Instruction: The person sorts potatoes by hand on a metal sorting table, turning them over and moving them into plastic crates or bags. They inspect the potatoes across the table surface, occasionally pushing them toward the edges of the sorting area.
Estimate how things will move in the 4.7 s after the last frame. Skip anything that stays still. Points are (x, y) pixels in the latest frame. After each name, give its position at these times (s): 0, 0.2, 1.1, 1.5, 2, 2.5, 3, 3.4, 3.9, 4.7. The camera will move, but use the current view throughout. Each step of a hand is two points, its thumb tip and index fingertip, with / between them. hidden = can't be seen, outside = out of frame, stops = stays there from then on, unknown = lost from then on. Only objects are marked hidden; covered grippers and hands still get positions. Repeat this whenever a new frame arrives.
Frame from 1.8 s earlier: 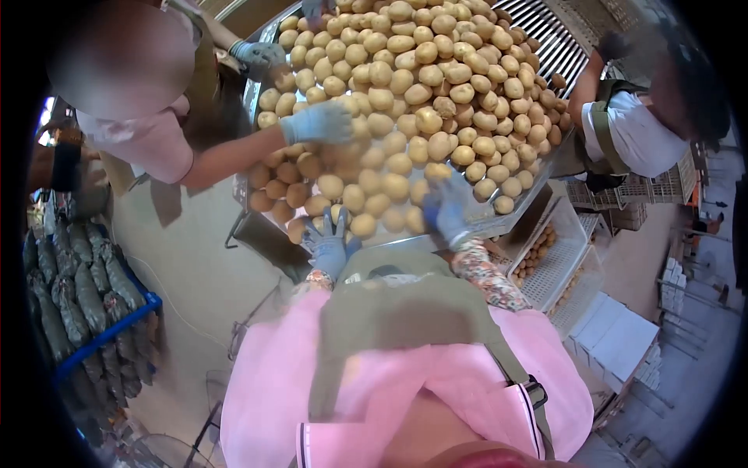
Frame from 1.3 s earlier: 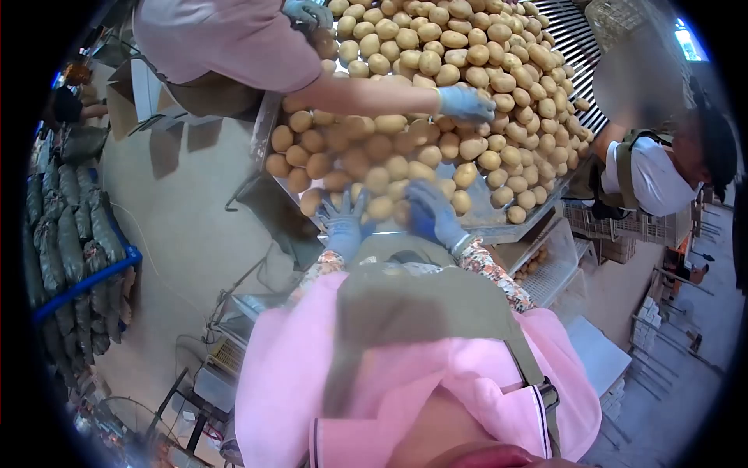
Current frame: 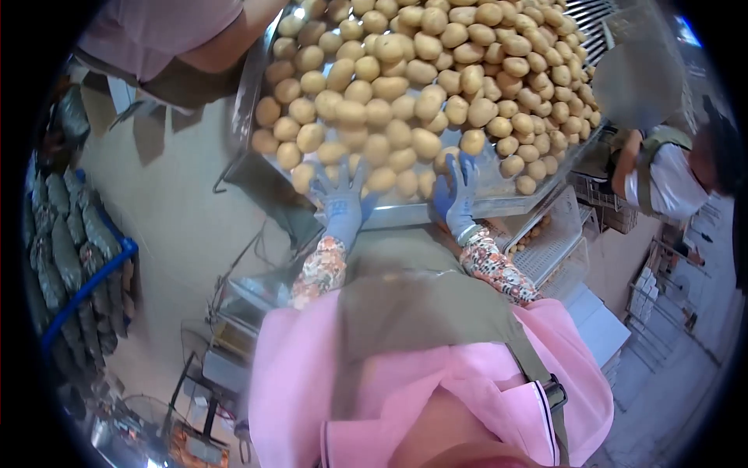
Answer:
left hand: (375, 193)/(363, 161) (371, 193)/(361, 160) (369, 137)/(359, 99) (315, 197)/(293, 169) (352, 192)/(341, 166) (344, 169)/(331, 145) (304, 187)/(291, 170) (358, 189)/(340, 153) (345, 145)/(323, 120) (354, 143)/(330, 112)
right hand: (440, 179)/(455, 155) (395, 197)/(388, 175) (363, 188)/(356, 164) (438, 200)/(428, 184) (400, 179)/(384, 159) (363, 187)/(347, 178) (404, 193)/(397, 173) (414, 171)/(402, 163) (380, 193)/(375, 170) (368, 175)/(358, 166)

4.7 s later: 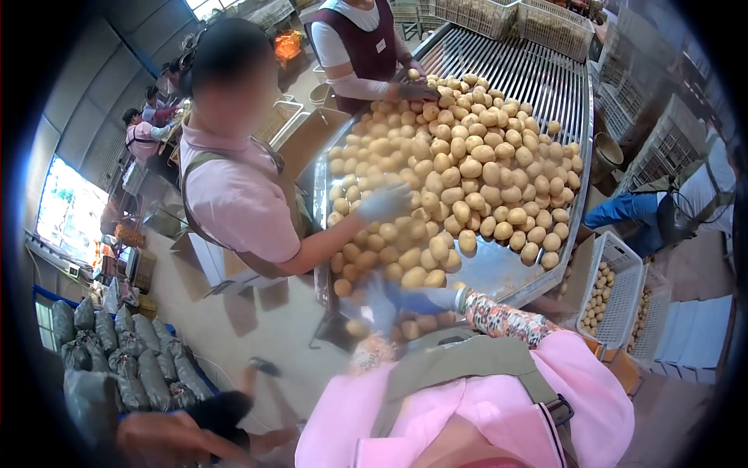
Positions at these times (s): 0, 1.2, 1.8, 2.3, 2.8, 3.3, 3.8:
yellow potato: (467, 242) (467, 242) (436, 266) hidden hidden hidden hidden
left hand: (399, 289)/(376, 272) (390, 326)/(367, 310) (436, 295)/(421, 269) (392, 338)/(370, 323) (436, 295)/(424, 276) (415, 334)/(403, 318) (377, 304)/(360, 296)
right hand: (411, 305)/(406, 303) (479, 307)/(466, 290) (438, 250)/(436, 238) (479, 276)/(473, 261) (444, 291)/(436, 296) (470, 300)/(471, 295) (477, 179)/(478, 163)

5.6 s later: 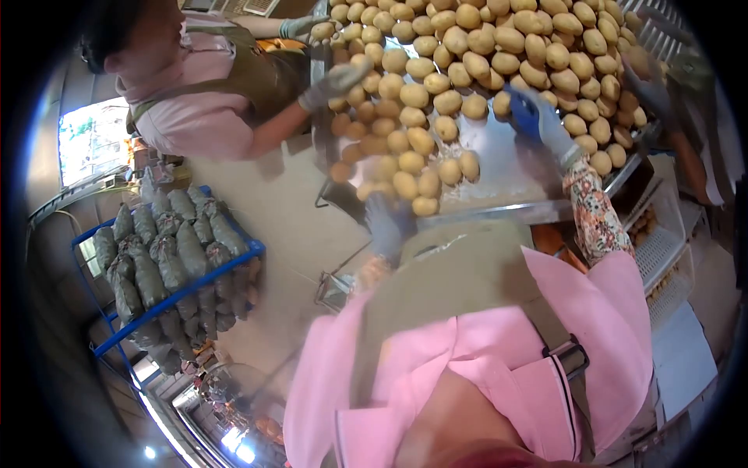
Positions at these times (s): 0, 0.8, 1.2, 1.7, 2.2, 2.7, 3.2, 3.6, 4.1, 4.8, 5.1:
left hand: (408, 203)/(384, 189) (450, 201)/(407, 185) (439, 196)/(406, 182) (423, 205)/(397, 181) unknown
right hand: (520, 102)/(511, 90) (476, 167)/(467, 146) (476, 108)/(470, 90) (443, 200)/(438, 196) (420, 168)/(413, 160) (512, 146)/(502, 138) (551, 169)/(536, 167) (545, 95)/(540, 84) (374, 357)/(353, 326) (434, 197)/(422, 186) (462, 194)/(444, 186)

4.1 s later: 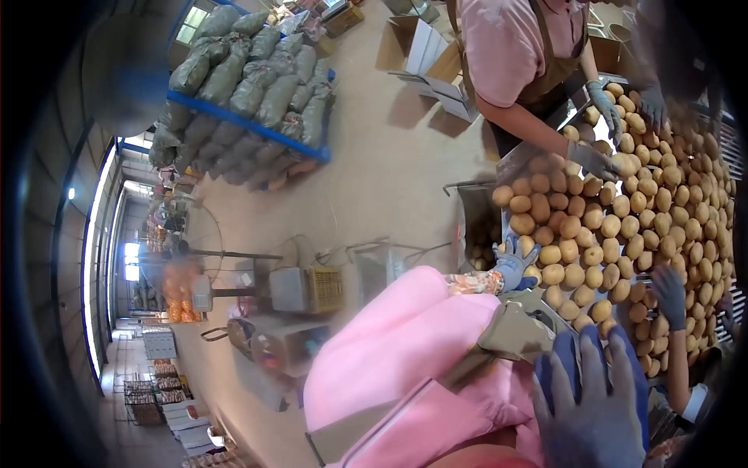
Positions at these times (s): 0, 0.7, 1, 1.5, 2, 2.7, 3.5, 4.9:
left hand: (535, 282)/(537, 246) (507, 258)/(516, 235) (499, 240)/(503, 219) (529, 257)/(536, 237) (533, 236)/(534, 218) (554, 231)/(554, 204) (561, 257)/(565, 229) (523, 233)/(517, 199)
right hand: (557, 388)/(560, 349) (557, 285)/(555, 269) (565, 301)/(560, 283) (568, 300)/(572, 277) (536, 283)/(533, 276) (528, 269)/(523, 256) (540, 287)/(534, 273) (575, 297)/(583, 281)

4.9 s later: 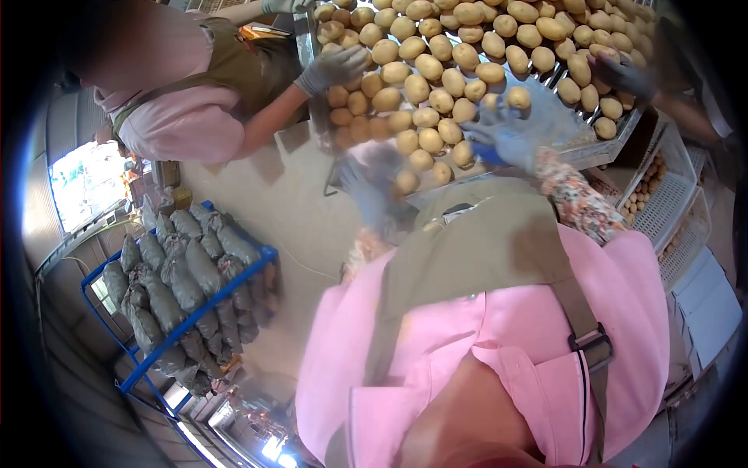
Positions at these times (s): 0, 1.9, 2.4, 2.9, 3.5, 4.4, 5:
large oval potato: hidden hidden hidden hidden (407, 49) (518, 121) (531, 149)
left hand: (383, 166)/(349, 155) (376, 121)/(349, 115) (463, 168)/(445, 138) (406, 172)/(380, 172) (418, 167)/(390, 166) (449, 174)/(435, 151) (399, 192)/(383, 179)
right hand: (478, 149)/(469, 128) (463, 92)/(457, 91) (441, 59)/(446, 32) (499, 71)/(496, 60) (414, 54)/(408, 37) (529, 107)/(486, 124) (548, 135)/(506, 139)

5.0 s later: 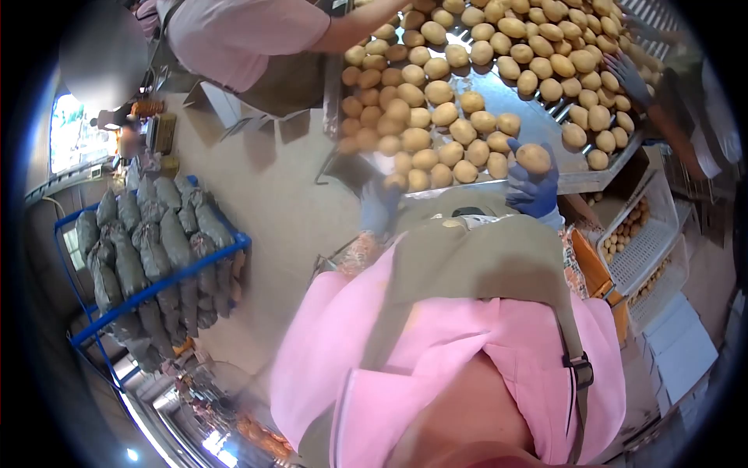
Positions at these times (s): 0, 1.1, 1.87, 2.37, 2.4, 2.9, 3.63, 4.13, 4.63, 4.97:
large oval potato: (533, 158) (502, 154) (514, 165) (521, 172) (518, 168) (489, 156) (505, 163) (603, 288) hidden hidden
left hand: (395, 188)/(380, 174) (425, 159)/(427, 141) (457, 181)/(458, 151) (423, 150)/(410, 125) (421, 147)/(409, 124) (423, 177)/(420, 152) (436, 156)/(428, 135) (425, 178)/(423, 153) (438, 111)/(430, 93) (428, 179)/(422, 150)
right hand: (550, 147)/(512, 145) (489, 172)/(503, 131) (507, 176)/(512, 146) (529, 164)/(518, 149) (527, 158)/(515, 144) (501, 165)/(495, 148) (502, 162)/(498, 147) (595, 274)/(595, 277) (523, 163)/(523, 150) (478, 137)/(475, 115)

